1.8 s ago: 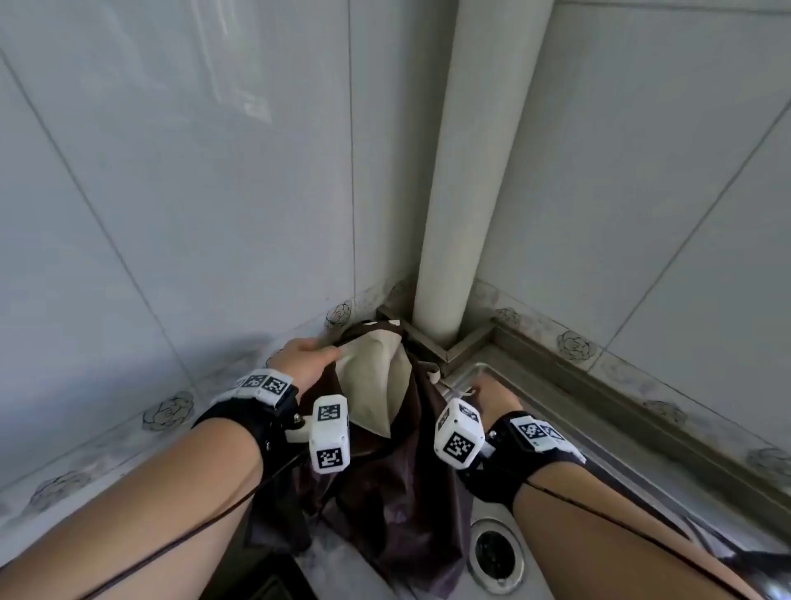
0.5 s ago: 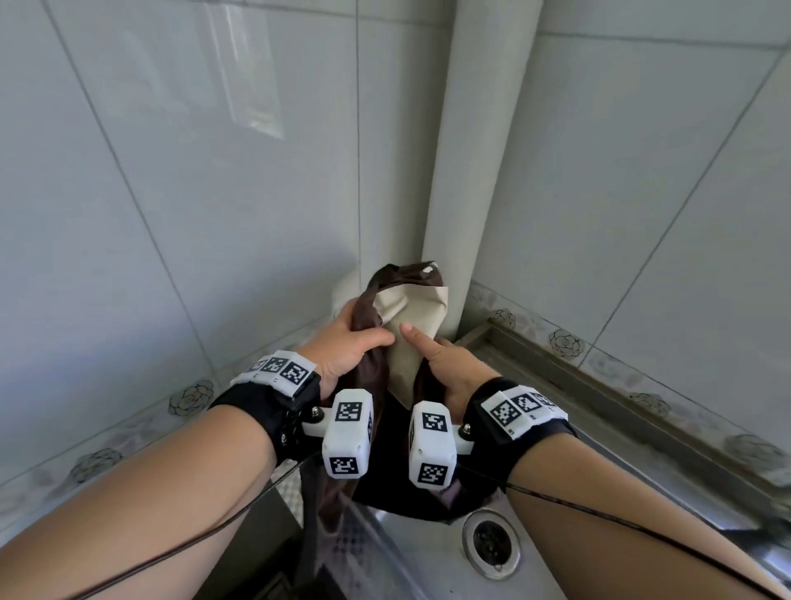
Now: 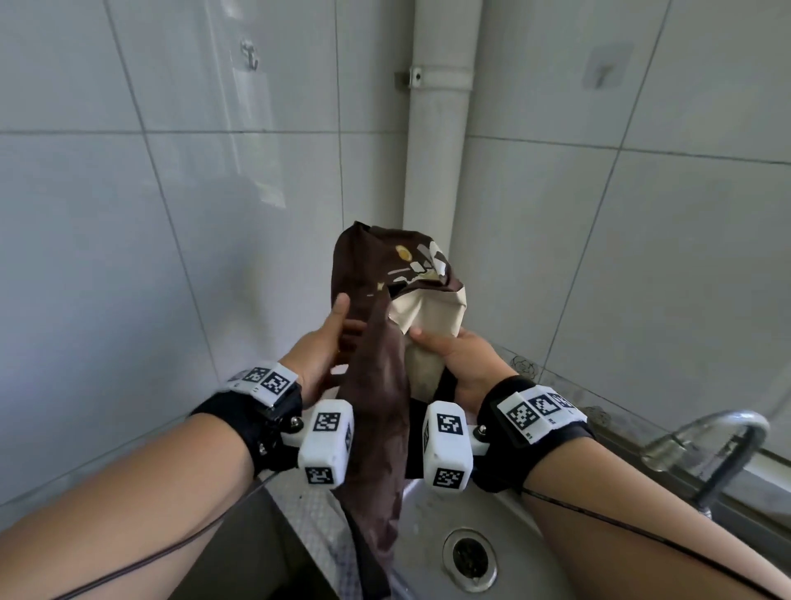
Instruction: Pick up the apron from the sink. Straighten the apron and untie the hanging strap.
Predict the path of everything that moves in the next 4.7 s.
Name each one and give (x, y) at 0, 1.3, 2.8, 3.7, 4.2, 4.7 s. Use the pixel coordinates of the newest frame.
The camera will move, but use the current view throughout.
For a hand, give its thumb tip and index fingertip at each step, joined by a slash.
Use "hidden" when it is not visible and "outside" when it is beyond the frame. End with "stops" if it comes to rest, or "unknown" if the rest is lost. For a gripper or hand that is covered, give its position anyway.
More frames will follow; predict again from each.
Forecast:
brown apron with cartoon dog print: (386, 359) (241, 597) (355, 597) outside outside outside
left hand: (351, 293)/(376, 330) (252, 106)/(253, 111) (188, 261)/(228, 265) (125, 214)/(175, 256) (207, 274)/(239, 324) (223, 327)/(218, 320)
right hand: (407, 337)/(409, 334) (405, 572)/(365, 519) (437, 384)/(422, 334) (292, 392)/(257, 391) (400, 418)/(314, 337) (374, 448)/(353, 455)

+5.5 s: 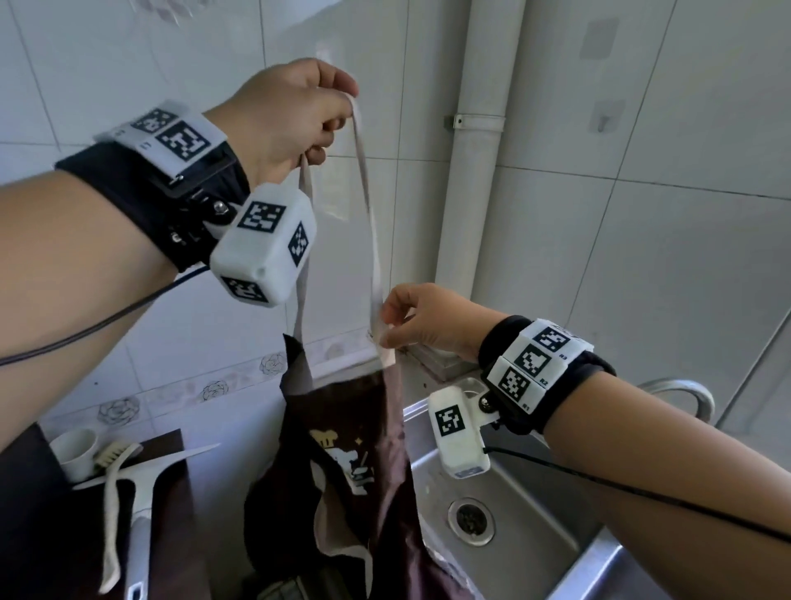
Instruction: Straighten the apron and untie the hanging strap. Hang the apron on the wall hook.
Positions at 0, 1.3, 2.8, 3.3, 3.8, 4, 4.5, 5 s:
brown apron with cartoon dog print: (340, 495) (307, 313) (317, 291) (315, 312) (304, 337) (290, 346) (279, 367) (282, 364)
left hand: (342, 114)/(359, 97) (303, 75)/(295, 60) (329, 143)/(333, 142) (332, 212)/(328, 204) (322, 234)/(298, 249) (315, 232)/(288, 248) (300, 242)/(281, 243) (303, 244)/(296, 247)
right hand: (378, 343)/(386, 324) (356, 89)/(358, 75) (354, 159)/(352, 144) (343, 214)/(365, 194) (332, 333)/(329, 320) (309, 372)/(305, 374) (311, 384)/(317, 387) (293, 394)/(294, 399)

